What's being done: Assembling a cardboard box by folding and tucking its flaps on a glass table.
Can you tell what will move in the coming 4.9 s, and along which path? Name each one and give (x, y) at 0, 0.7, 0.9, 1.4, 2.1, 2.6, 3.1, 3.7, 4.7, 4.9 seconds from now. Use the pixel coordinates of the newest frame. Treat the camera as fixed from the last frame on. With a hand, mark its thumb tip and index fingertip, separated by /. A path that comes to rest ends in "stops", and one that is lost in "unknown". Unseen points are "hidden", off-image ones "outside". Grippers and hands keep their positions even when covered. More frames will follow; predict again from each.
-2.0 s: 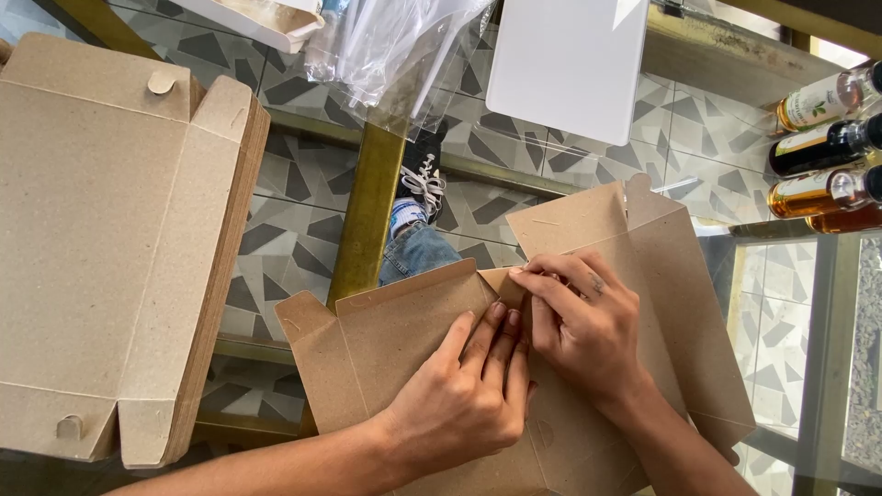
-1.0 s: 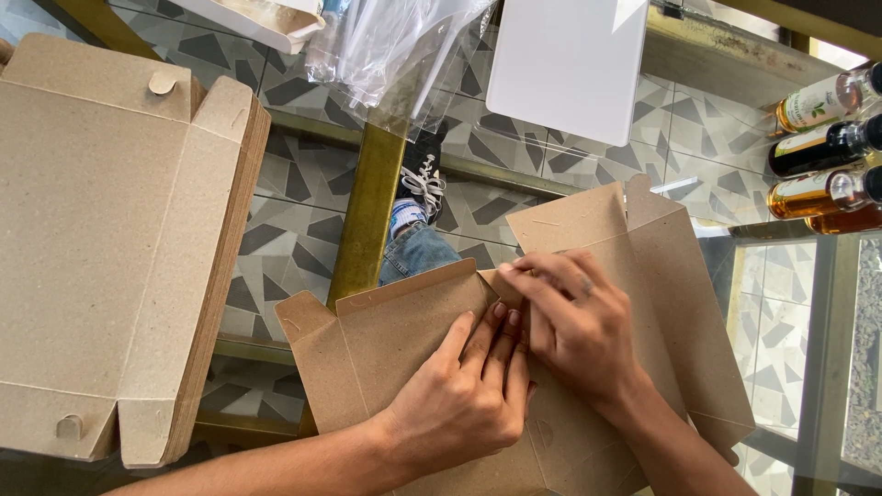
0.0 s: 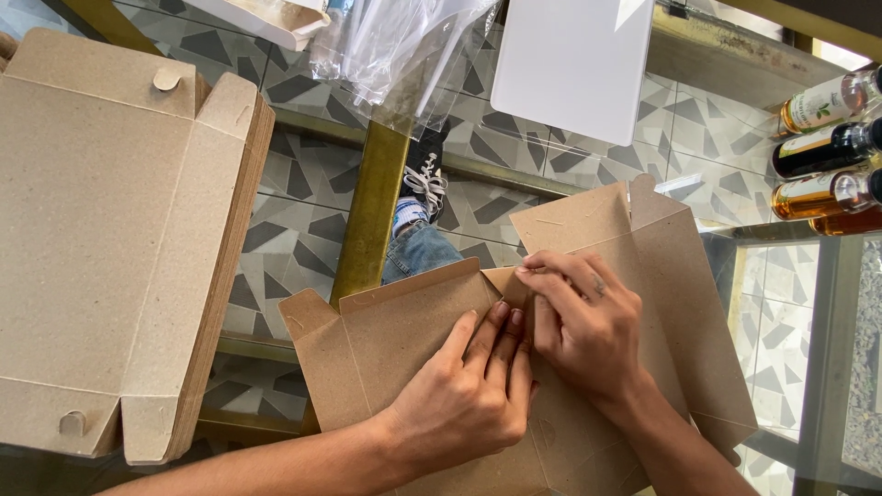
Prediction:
right hand: (551, 276)/(522, 278) (549, 276)/(519, 280) (530, 280)/(495, 276) (535, 282)/(489, 271) (539, 278)/(513, 277) (534, 284)/(489, 277) (547, 272)/(526, 283) (534, 282)/(495, 275) (526, 282)/(488, 273) (546, 274)/(502, 271)

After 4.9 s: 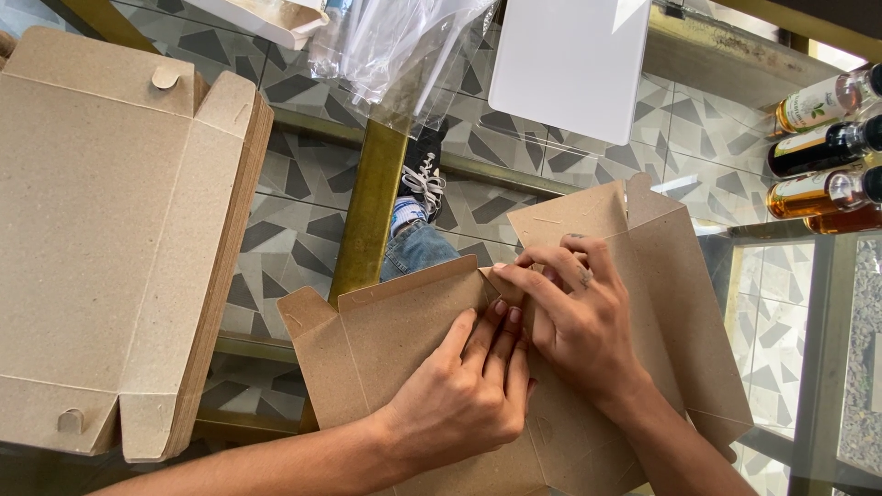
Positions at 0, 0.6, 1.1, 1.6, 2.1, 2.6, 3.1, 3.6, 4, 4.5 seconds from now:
right hand: (544, 272)/(500, 269) (523, 279)/(485, 268) (550, 274)/(512, 274) (576, 276)/(526, 267) (574, 274)/(533, 272) (570, 274)/(523, 272) (543, 282)/(506, 274) (531, 281)/(492, 272) (522, 281)/(488, 272) (518, 284)/(485, 273)

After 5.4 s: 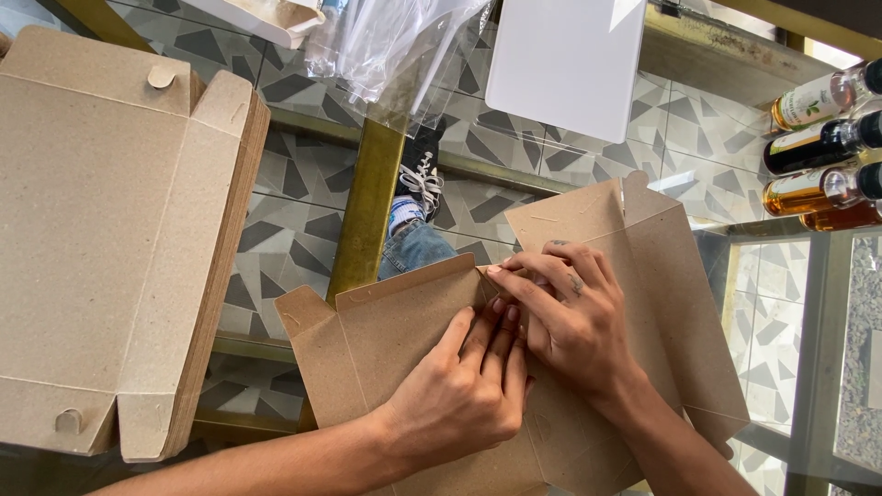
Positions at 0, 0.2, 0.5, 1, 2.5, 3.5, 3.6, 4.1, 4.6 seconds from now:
right hand: (529, 278)/(491, 269) (534, 278)/(492, 269) (555, 275)/(512, 268) (565, 272)/(523, 263) (542, 270)/(513, 281) (531, 281)/(492, 277) (529, 281)/(489, 275) (550, 269)/(517, 269) (527, 276)/(494, 275)

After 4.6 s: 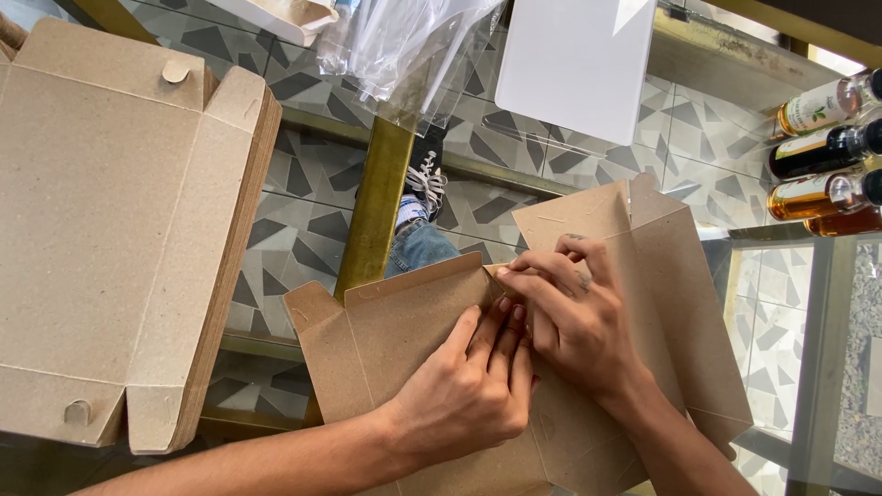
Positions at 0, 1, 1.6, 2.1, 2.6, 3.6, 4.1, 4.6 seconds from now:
left hand: (540, 357)/(516, 330) (532, 368)/(525, 326) (530, 357)/(521, 335) (521, 361)/(509, 345) (526, 360)/(520, 343) (508, 348)/(518, 331) (509, 349)/(523, 334) (511, 337)/(507, 323)
right hand: (533, 277)/(501, 275) (528, 271)/(498, 266) (557, 288)/(538, 277) (559, 291)/(510, 274) (571, 278)/(543, 265) (582, 291)/(551, 282) (580, 286)/(552, 276) (581, 283)/(548, 277)

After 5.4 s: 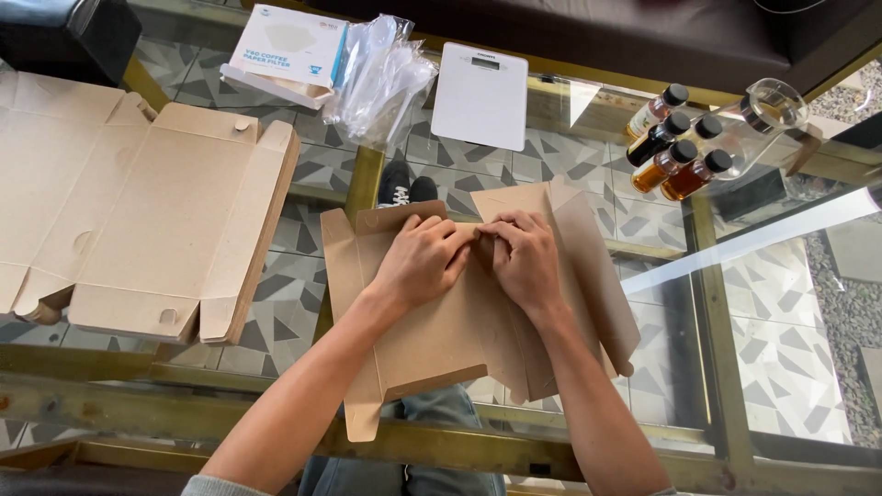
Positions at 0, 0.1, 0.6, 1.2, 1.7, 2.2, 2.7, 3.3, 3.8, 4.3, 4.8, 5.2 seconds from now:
left hand: (467, 252)/(465, 246) (469, 252)/(465, 245) (468, 253)/(465, 246) (469, 238)/(458, 244) (468, 236)/(463, 241) (468, 237)/(463, 245) (467, 234)/(457, 244) (465, 235)/(447, 251) (463, 236)/(447, 251) (462, 235)/(450, 250) stops

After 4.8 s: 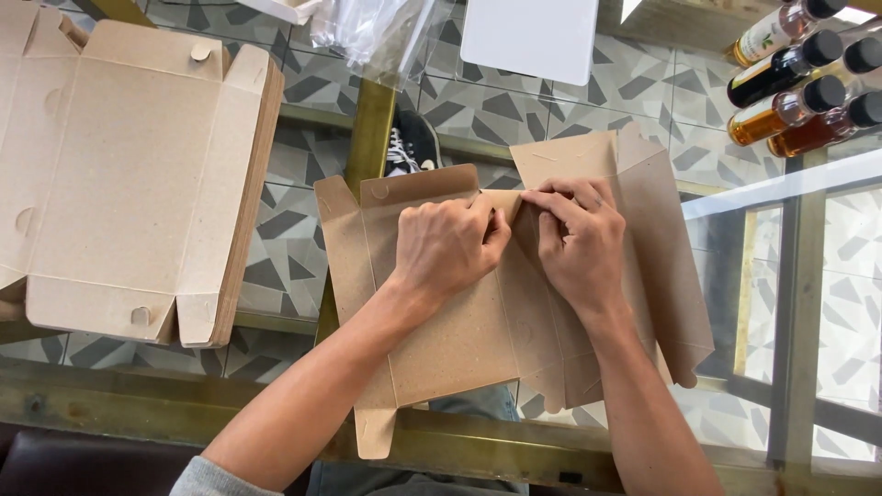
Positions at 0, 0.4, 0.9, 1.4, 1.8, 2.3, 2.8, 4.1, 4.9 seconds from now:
left hand: (494, 211)/(482, 225) (496, 215)/(484, 225) (495, 216)/(484, 225) (493, 213)/(484, 228) (498, 217)/(495, 210) (492, 225)/(513, 192) (500, 229)/(511, 207) (501, 224)/(512, 204) (500, 223)/(505, 207)
right hand: (548, 200)/(525, 193) (549, 201)/(524, 197) (543, 203)/(520, 198) (544, 201)/(516, 197) (542, 203)/(518, 202) (551, 203)/(526, 200) (552, 209)/(520, 214) (553, 211)/(523, 216) (545, 212)/(514, 217)

